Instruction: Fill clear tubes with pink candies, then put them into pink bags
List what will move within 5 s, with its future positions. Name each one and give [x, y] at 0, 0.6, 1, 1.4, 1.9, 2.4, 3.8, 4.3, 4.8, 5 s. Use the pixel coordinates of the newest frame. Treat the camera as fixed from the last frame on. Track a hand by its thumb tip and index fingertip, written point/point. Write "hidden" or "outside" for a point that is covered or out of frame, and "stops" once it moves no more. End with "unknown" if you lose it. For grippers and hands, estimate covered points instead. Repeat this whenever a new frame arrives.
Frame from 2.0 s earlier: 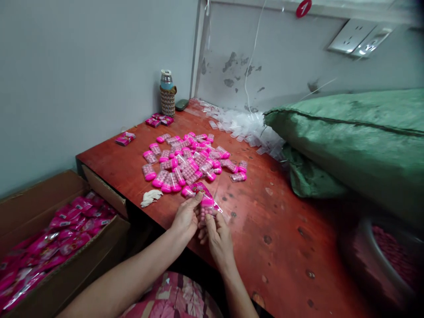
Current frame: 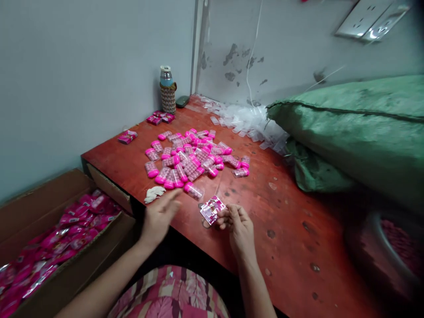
pink printed wrapper bag: [213, 209] [218, 206] [203, 210] [176, 209] [184, 193] [193, 192] [196, 198] hidden hidden hidden
clear candy tube with pink cap: [193, 190] [193, 190] [193, 190] [191, 187] [199, 207] [203, 208] [199, 204] hidden hidden hidden
pink printed wrapper bag: hidden hidden hidden hidden hidden hidden hidden [211, 209] [216, 206] [223, 205]
left hand: [174, 203]/[178, 190] [211, 211]/[218, 206] [203, 211]/[207, 214] [179, 206]/[177, 211] [182, 193]/[182, 192] [195, 195]/[194, 200] [201, 209]/[202, 215] [195, 211]/[195, 196] [212, 210]/[216, 207] [215, 213]/[216, 202]
right hand: [231, 207]/[228, 209] [228, 209]/[230, 204] [209, 206]/[209, 200] [194, 192]/[196, 189] [199, 213]/[197, 217] [201, 213]/[198, 216] [204, 210]/[206, 205] [225, 208]/[222, 209] [228, 210]/[227, 206] [225, 207]/[229, 199]

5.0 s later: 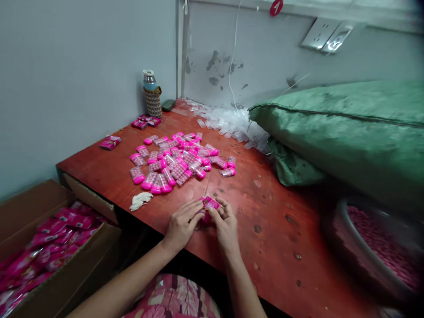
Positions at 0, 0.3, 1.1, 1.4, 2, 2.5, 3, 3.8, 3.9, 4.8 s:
pink printed wrapper bag: [210, 206] [201, 215] [179, 198] [180, 191] [188, 187] [193, 191] [189, 198] hidden hidden hidden
clear candy tube with pink cap: [228, 172] [228, 172] [232, 180] [195, 209] [196, 205] [197, 201] [192, 202] hidden hidden hidden
pink printed wrapper bag: hidden hidden hidden hidden hidden hidden hidden [201, 209] [200, 209] [211, 246]
left hand: [202, 214]/[203, 203] [200, 216]/[204, 220] [176, 195]/[176, 195] [177, 189]/[177, 190] [192, 193]/[192, 194] [197, 200]/[198, 208] [193, 206]/[196, 214] [201, 213]/[203, 204] [198, 210]/[204, 207] [204, 252]/[209, 248]
right hand: [212, 207]/[216, 199] [205, 213]/[205, 203] [230, 181]/[229, 186] [198, 215]/[197, 216] [194, 211]/[193, 211] [197, 210]/[194, 209] [197, 209]/[198, 205] [215, 211]/[212, 211] [215, 212]/[215, 209] [204, 247]/[217, 223]

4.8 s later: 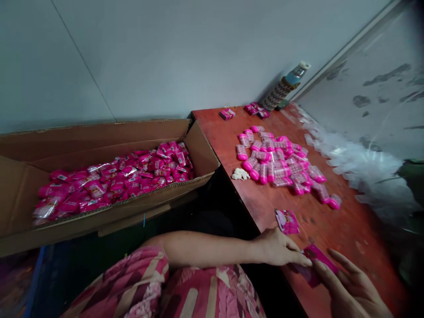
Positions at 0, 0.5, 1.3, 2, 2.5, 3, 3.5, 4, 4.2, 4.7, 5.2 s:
pink printed wrapper bag: [317, 264] [316, 268] [267, 187] [276, 175] [296, 180] [312, 183] [317, 189] [314, 192] [305, 190] hidden hidden
clear candy tube with pink cap: hidden hidden hidden [305, 192] [304, 200] [308, 202] [307, 203] [314, 199] [307, 197] hidden hidden
stack of flat pink bags: [287, 222] [287, 222] [287, 222] [287, 222] [287, 222] [287, 222] [287, 222] [287, 222] [287, 222] [283, 220] [277, 216]
left hand: [314, 264]/[306, 263] [313, 270]/[305, 266] [269, 189]/[266, 194] [275, 175]/[273, 175] [295, 181]/[291, 182] [319, 192]/[309, 193] [323, 200]/[314, 206] [321, 205]/[313, 213] [315, 203]/[310, 209] [264, 167]/[263, 167] [278, 213]/[281, 205]
right hand: [315, 260]/[326, 249] [314, 264]/[321, 254] [284, 174]/[277, 165] [317, 199]/[301, 203] [312, 207]/[300, 208] [312, 210]/[301, 208] [312, 211]/[302, 212] [317, 213]/[307, 213] [312, 211]/[305, 207] [317, 224]/[312, 215] [302, 210]/[296, 200]

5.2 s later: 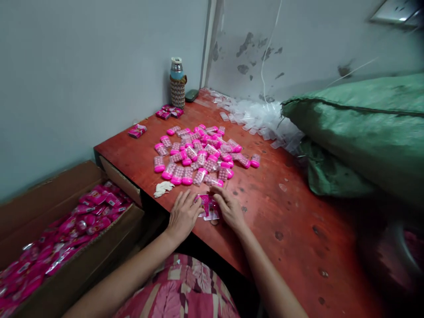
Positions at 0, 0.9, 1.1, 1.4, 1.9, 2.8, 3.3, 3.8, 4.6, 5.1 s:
pink printed wrapper bag: hidden [201, 207] [202, 208] [205, 207] [201, 202] [188, 199] [191, 188] [200, 182] [207, 181] [212, 184]
clear tube of pink candies: [212, 181] [212, 181] [212, 181] [212, 181] [212, 181] [223, 191] [231, 190] [208, 202] [210, 201] [214, 199]
pink tube cap: [221, 185] [221, 185] [221, 185] [221, 185] [221, 185] [224, 183] [229, 185] [208, 193] [210, 192] [214, 192]
left hand: [202, 209]/[203, 199] [166, 188]/[168, 180] [175, 193]/[176, 182] [203, 212]/[203, 204] [200, 211]/[206, 204] [190, 198]/[187, 203] [190, 187]/[189, 188] [199, 184]/[199, 187] [212, 192]/[210, 200] [214, 193]/[213, 204]
right hand: [216, 196]/[211, 188] [216, 206]/[212, 203] [220, 208]/[216, 204] [216, 210]/[217, 206] [204, 199]/[208, 191] [233, 189]/[225, 185] [229, 192]/[230, 195] [210, 204]/[207, 207] [214, 203]/[210, 208] [215, 204]/[212, 208]

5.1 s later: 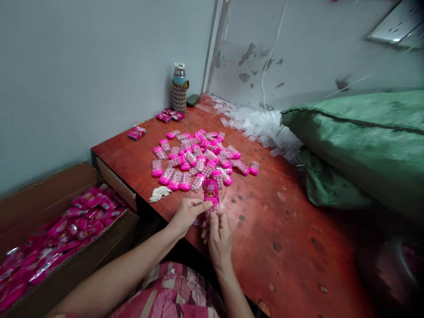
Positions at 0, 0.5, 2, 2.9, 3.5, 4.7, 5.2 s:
pink printed wrapper bag: [211, 193] [205, 193] [202, 198] [213, 196] [237, 201] [277, 205] [276, 204]
clear tube of pink candies: [212, 208] [205, 215] [202, 214] [210, 209] [224, 217] [237, 203] [235, 202]
left hand: [212, 203]/[211, 214] [209, 201]/[207, 212] [204, 206]/[203, 214] [209, 206]/[212, 212] [228, 214]/[230, 205] [246, 209]/[249, 202] [250, 211]/[248, 196]
right hand: [213, 213]/[210, 217] [211, 216]/[205, 220] [202, 221]/[201, 227] [212, 217]/[208, 216] [243, 200]/[240, 202] [287, 205]/[282, 207] [291, 206]/[285, 206]

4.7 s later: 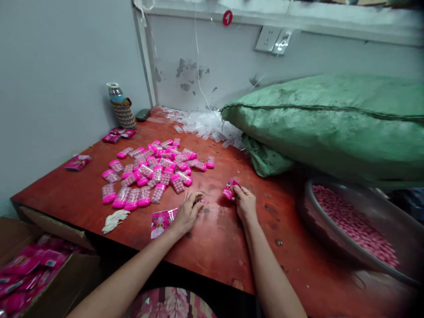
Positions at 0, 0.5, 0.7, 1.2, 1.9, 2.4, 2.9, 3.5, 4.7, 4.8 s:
clear tube of pink candies: [199, 201] [196, 200] [198, 201] [201, 201] [201, 201] [207, 207] [201, 201] [202, 206] [208, 209] [207, 209]
pink tube cap: hidden hidden hidden [234, 192] [236, 201] [220, 199] [205, 196] [200, 199] [206, 201] [205, 201]
left hand: [201, 203]/[204, 196] [203, 203]/[201, 190] [211, 206]/[210, 196] [238, 195]/[236, 198] [238, 205]/[234, 207] [212, 206]/[212, 200] [201, 203]/[203, 199] [202, 205]/[202, 203] [203, 209]/[205, 208] [202, 209]/[204, 208]
right hand: [234, 186]/[233, 189] [237, 186]/[235, 188] [237, 186]/[235, 187] [243, 185]/[240, 188] [243, 187]/[248, 179] [223, 201]/[218, 194] [207, 199]/[202, 192] [206, 202]/[199, 197] [208, 204]/[207, 208] [208, 205]/[207, 208]

